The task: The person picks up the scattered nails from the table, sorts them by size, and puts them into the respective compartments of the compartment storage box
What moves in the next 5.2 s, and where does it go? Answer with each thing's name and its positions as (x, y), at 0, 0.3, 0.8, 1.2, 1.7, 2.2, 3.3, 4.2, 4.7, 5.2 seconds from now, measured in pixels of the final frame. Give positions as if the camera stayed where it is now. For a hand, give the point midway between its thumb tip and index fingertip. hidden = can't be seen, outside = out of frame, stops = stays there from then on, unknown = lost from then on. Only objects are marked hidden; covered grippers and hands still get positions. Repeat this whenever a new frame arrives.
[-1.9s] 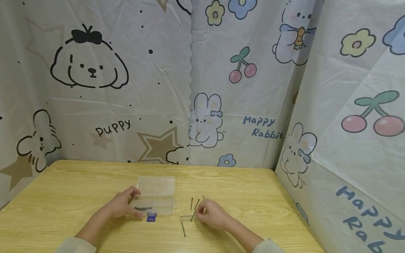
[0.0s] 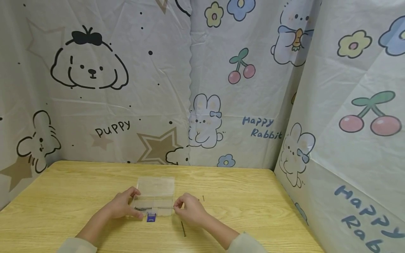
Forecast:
long metal nail: (165, 208) (161, 207) (157, 206) (153, 206) (147, 205) (145, 204) (142, 206) stops
right hand: (175, 206) (172, 206) (168, 204) (164, 205) (158, 205) (156, 204) (153, 204) (153, 201) (163, 198) (177, 197)

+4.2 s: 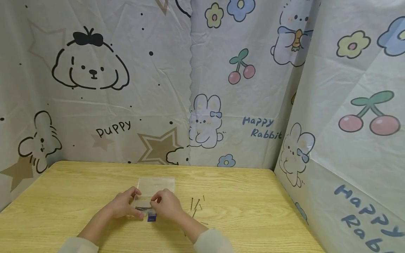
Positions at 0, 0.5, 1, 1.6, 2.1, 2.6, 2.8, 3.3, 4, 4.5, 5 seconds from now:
right hand: (153, 201) (164, 198) (177, 197) (194, 193) (200, 196) (199, 197) (199, 198) (201, 201) stops

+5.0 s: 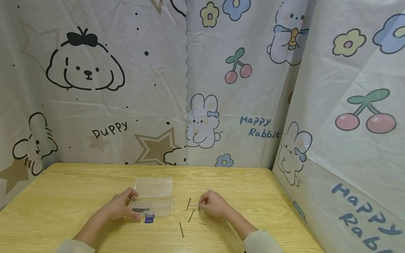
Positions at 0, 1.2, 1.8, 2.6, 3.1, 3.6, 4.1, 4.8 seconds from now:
medium metal nail: (194, 205) (183, 205) (173, 205) (160, 208) stops
right hand: (200, 203) (190, 203) (180, 203) (169, 206) (167, 207) (166, 207) (169, 204) (186, 206)

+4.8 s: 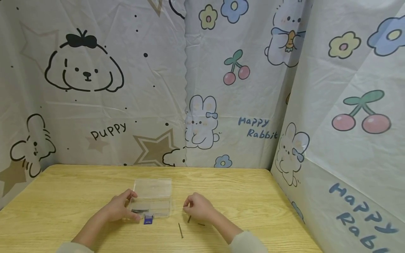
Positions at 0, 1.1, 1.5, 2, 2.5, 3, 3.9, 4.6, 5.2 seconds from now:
medium metal nail: (189, 219) (191, 217) (189, 216) (187, 216) (187, 213) (184, 209) (175, 207) (166, 207) (159, 208)
right hand: (185, 207) (193, 210) (194, 210) (194, 211) (194, 211) (191, 206) (182, 205) (174, 205) (167, 207)

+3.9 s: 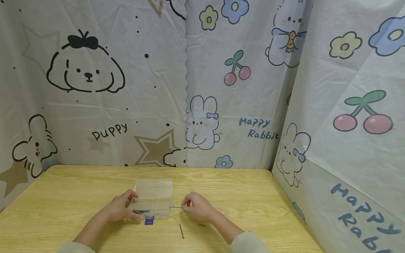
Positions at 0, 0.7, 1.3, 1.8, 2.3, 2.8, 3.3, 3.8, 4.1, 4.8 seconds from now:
medium metal nail: (176, 207) (167, 207) (160, 209) (159, 210) (159, 211) (160, 211) (160, 211) (160, 211) hidden hidden
right hand: (183, 205) (175, 206) (168, 207) (167, 208) (167, 209) (176, 206) (190, 199) (190, 198) (190, 199) (194, 202)

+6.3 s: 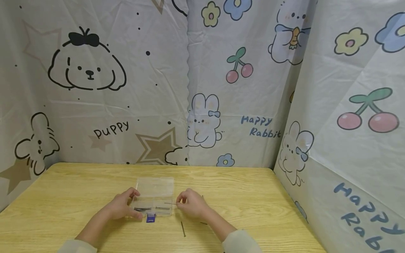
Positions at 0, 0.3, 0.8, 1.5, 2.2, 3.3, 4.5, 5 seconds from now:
medium metal nail: (171, 204) (166, 204) (163, 207) stops
right hand: (178, 202) (173, 204) (170, 206) (169, 206) (169, 205) (185, 225) (190, 227) (189, 221)

